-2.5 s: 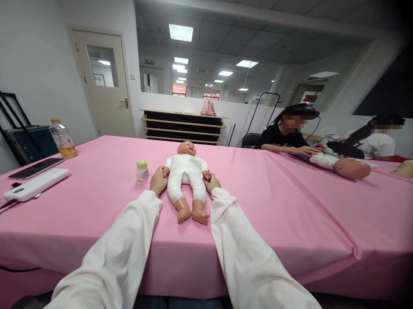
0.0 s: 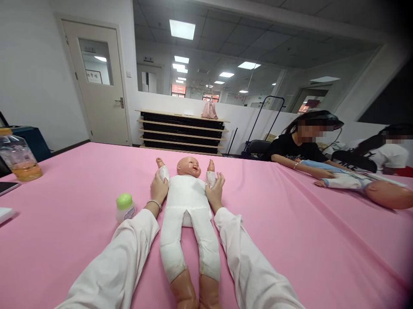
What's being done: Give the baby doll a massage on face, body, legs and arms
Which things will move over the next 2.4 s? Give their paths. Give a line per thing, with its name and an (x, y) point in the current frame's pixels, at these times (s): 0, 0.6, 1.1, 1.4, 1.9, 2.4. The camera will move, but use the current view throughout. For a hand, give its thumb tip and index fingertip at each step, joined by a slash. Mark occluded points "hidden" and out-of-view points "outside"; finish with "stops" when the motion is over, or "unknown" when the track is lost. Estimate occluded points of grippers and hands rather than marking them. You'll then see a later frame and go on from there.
left hand: (165, 178)/(160, 170) (161, 195)/(154, 179) (160, 217)/(156, 204) (158, 202)/(148, 192) (166, 175)/(167, 173) (168, 175)/(169, 174)
right hand: (209, 185)/(217, 172) (211, 203)/(222, 185) (212, 218)/(212, 217) (216, 206)/(220, 200) (214, 178)/(213, 175) (212, 183)/(212, 177)

